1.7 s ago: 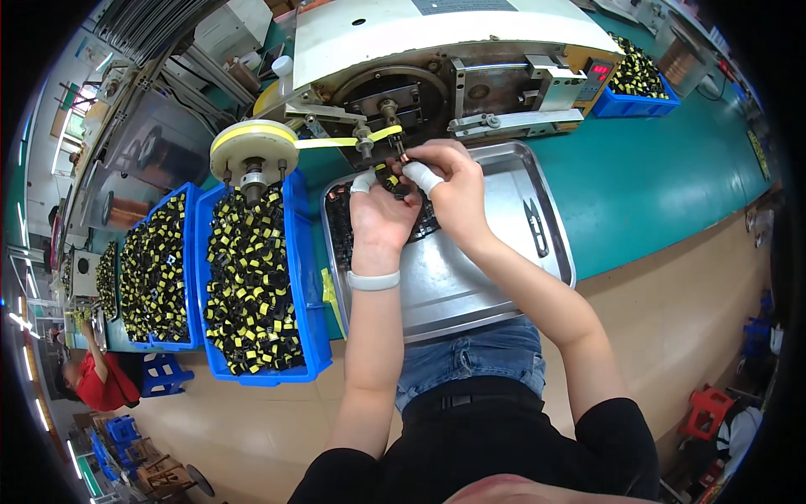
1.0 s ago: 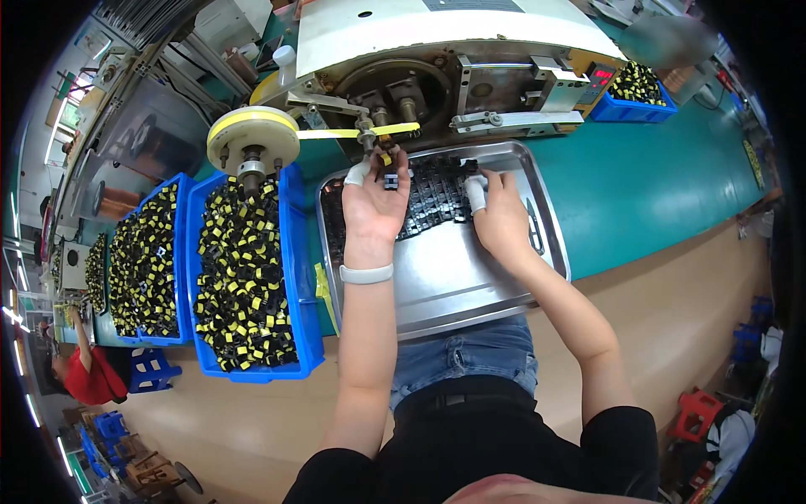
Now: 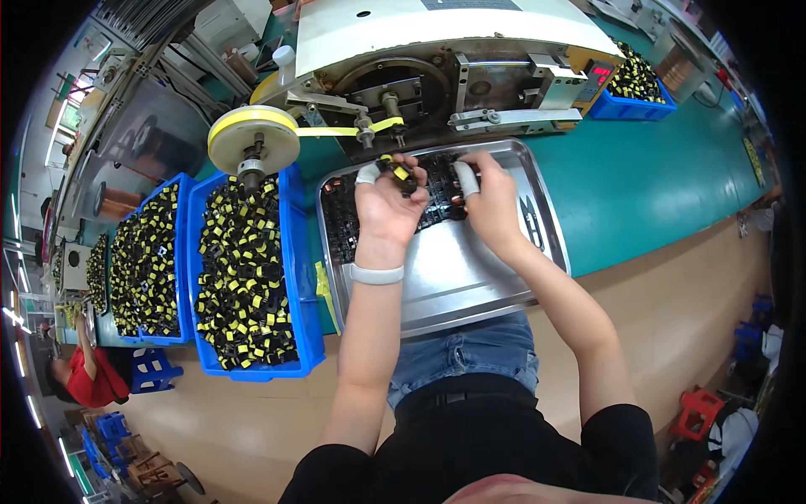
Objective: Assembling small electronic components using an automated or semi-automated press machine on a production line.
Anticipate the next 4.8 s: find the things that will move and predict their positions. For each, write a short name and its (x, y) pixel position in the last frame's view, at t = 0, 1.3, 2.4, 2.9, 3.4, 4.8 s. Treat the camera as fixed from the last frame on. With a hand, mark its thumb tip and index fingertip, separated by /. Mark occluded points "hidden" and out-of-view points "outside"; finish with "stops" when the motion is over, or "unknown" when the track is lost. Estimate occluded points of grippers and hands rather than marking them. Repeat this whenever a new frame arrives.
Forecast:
handful of yellow-taped coils: (399, 175) (372, 174) (383, 178) (379, 173) (392, 176) (366, 174)
handful of black copper coils: (458, 189) (425, 175) (440, 160) (430, 166) hidden hidden
left hand: (382, 159)/(398, 159) (342, 159)/(362, 155) (360, 158)/(378, 160) (352, 156)/(373, 148) (374, 150)/(388, 145) (343, 161)/(354, 149)
right hand: (465, 168)/(466, 162) (425, 163)/(411, 162) (416, 154)/(414, 142) (430, 157)/(425, 145) (447, 167)/(442, 157) (415, 171)/(420, 149)

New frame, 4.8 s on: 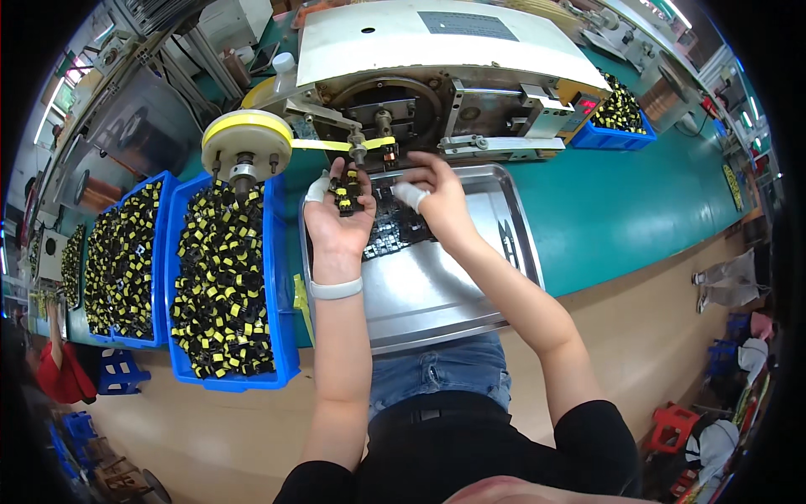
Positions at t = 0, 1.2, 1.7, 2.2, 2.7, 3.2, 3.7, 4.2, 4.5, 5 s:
handful of yellow-taped coils: (346, 190) (382, 202) (356, 199) (358, 199) (362, 197) (359, 221) (349, 328) (370, 332) (362, 334) (373, 243)
small black coil bobbin: (390, 155) (389, 177) hidden hidden hidden hidden hidden hidden hidden hidden
small black coil bobbin: hidden (428, 186) (400, 166) (388, 165) stops
left hand: (326, 175)/(337, 164) (374, 175)/(391, 172) (340, 182)/(354, 174) (342, 183)/(353, 174) (346, 179)/(360, 172) (340, 204)/(353, 196) (335, 309)/(347, 296) (352, 317)/(364, 303) (342, 318)/(357, 305) (349, 220)/(371, 210)
right hand: (396, 191)/(402, 168) (443, 184)/(426, 184) (414, 169)/(402, 166) (400, 168)/(389, 165) (400, 162)/(386, 161) (466, 205)/(462, 179) (449, 201)/(453, 188) (450, 202)/(438, 178) (462, 209)/(443, 184) (457, 216)/(449, 197)

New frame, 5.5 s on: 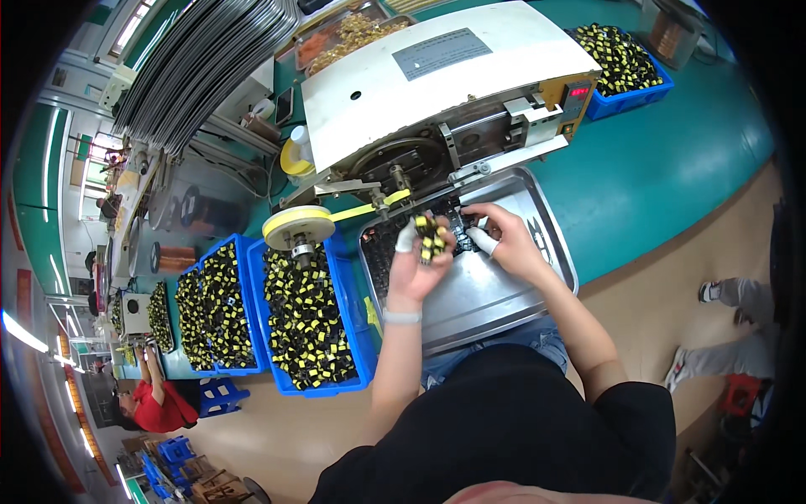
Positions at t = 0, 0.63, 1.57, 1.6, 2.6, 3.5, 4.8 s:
handful of yellow-taped coils: (431, 238) (357, 350) (341, 352) (341, 353) (321, 351) hidden hidden
small black coil bobbin: (481, 223) (420, 216) (415, 198) (416, 198) (419, 196) (423, 195) (395, 313)
left hand: (410, 225)/(422, 218) (335, 342)/(346, 330) (324, 359)/(324, 335) (325, 360)/(325, 335) (335, 343)/(317, 334) (396, 294)/(396, 279) (391, 308)/(400, 298)
right hand: (475, 237)/(467, 212) (430, 226)/(421, 208) (433, 211)/(424, 195) (434, 211)/(424, 194) (453, 213)/(425, 189) (498, 272)/(492, 270) (436, 204)/(433, 196)

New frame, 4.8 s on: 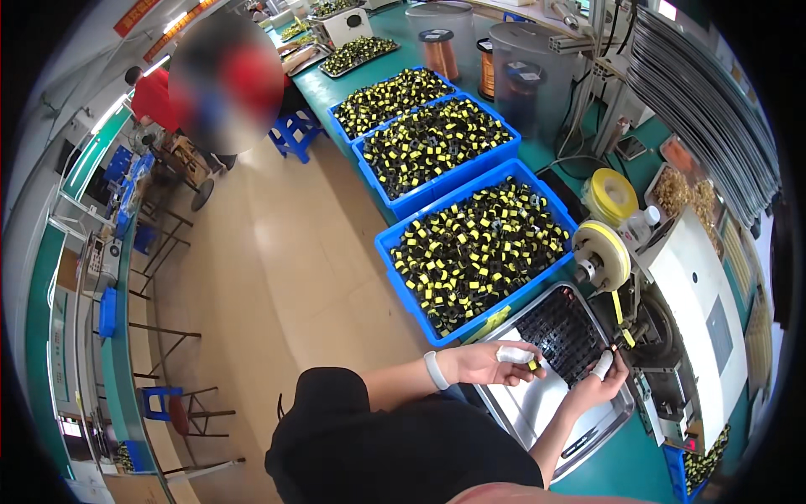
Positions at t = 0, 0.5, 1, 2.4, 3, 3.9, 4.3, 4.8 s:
small black coil bobbin: (534, 365) (527, 370) (529, 375) (572, 360) (596, 365) (532, 373) (526, 372) (566, 364)
small black coil bobbin: (615, 346) (613, 348) (615, 350) (616, 346) (602, 353) (537, 363) (525, 358) (565, 352)
small black coil bobbin: hidden hidden hidden (590, 391) (602, 393) (619, 348) (616, 342) (616, 342)
left hand: (527, 352)/(539, 359) (522, 358)/(533, 362) (525, 363)/(534, 369) (576, 343)/(583, 351) (601, 340)/(606, 353) (537, 354)/(544, 360) (525, 351)/(532, 355) (567, 340)/(579, 345)
right hand: (610, 356)/(615, 350) (609, 358)/(614, 352) (611, 358)/(614, 354) (582, 395)/(589, 382) (594, 396)/(599, 391) (608, 354)/(614, 352) (595, 392)/(608, 391) (583, 390)/(599, 372)

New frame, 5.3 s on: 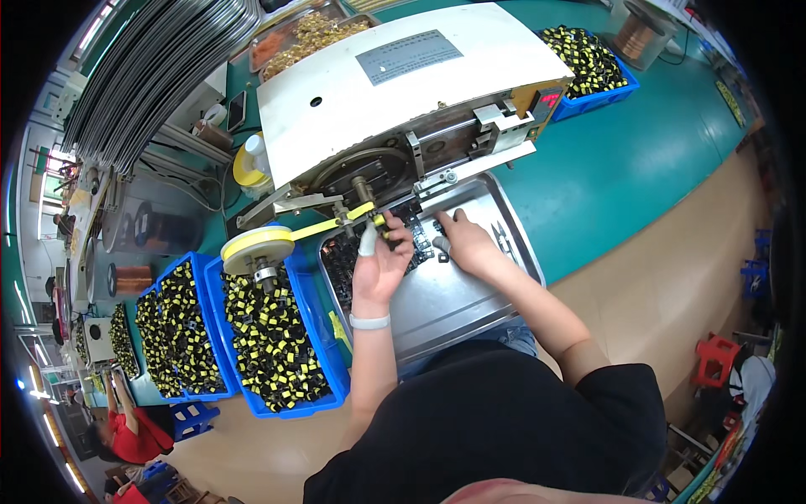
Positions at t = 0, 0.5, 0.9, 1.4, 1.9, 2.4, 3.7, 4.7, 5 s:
small black coil bobbin: (380, 223) (265, 355) hidden hidden hidden hidden hidden hidden hidden
small black coil bobbin: hidden (382, 218) (385, 207) (396, 199) (385, 208) hidden hidden hidden hidden
small black coil bobbin: hidden hidden hidden hidden (437, 244) (386, 217) stops
handful of black copper coils: hidden hidden hidden (426, 255) (456, 256) (408, 222) (405, 223) (443, 244) (447, 247)
left hand: (369, 227)/(388, 216) (265, 360)/(260, 344) (248, 364)/(236, 352) (348, 297)/(351, 276) (371, 218)/(384, 207) (306, 354)/(303, 339) (244, 290)/(227, 275) (240, 382)/(218, 352) (287, 354)/(272, 314)
right hand: (455, 241)/(442, 218) (406, 241)/(388, 221) (412, 232)/(384, 210) (426, 239)/(412, 247) (440, 245)/(439, 236) (386, 226)/(395, 215) (385, 224)/(396, 211) (429, 253)/(428, 238) (430, 267)/(424, 256)

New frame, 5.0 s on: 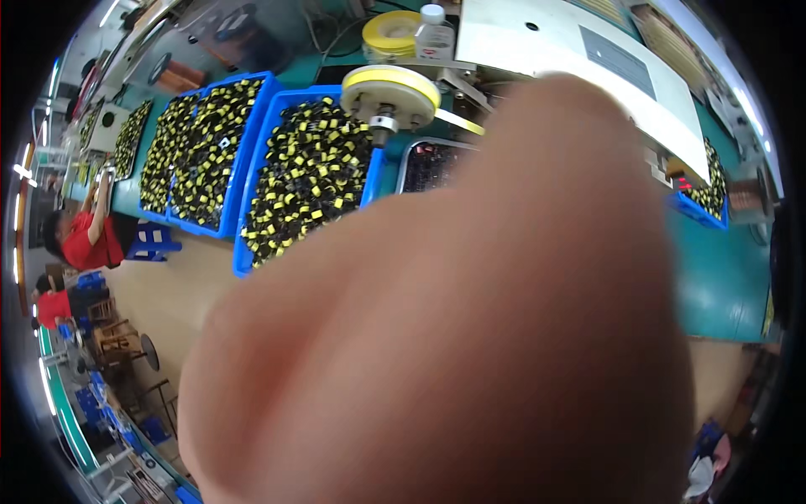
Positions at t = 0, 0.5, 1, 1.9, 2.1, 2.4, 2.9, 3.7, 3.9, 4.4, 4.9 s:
small black coil bobbin: (511, 161) (511, 161) (511, 161) (511, 161) (511, 161) (511, 161) (511, 161) (511, 161) (511, 161) (511, 161) (503, 195)
handful of black copper coils: (530, 228) (531, 237) (532, 246) (533, 255) (535, 254) (536, 257) (528, 254) (528, 251) (531, 252) (533, 255) (527, 248)
left hand: (434, 232)/(467, 173) (499, 291)/(535, 233) (576, 373)/(590, 346) (656, 402)/(660, 367) (654, 388)/(654, 356) (594, 331)/(598, 315) (474, 283)/(486, 275) (440, 255)/(445, 247) (444, 238)/(448, 229) (463, 181)/(468, 173) (481, 192)/(487, 187)
right hand: (509, 235)/(509, 221) (512, 241)/(513, 226) (512, 239)/(511, 230) (520, 244)/(518, 236) (523, 247)/(521, 238) (526, 247)/(526, 236) (521, 246)/(523, 241) (537, 245)/(532, 245) (541, 247)/(535, 246) (543, 246)/(536, 249) (537, 235)/(533, 236)

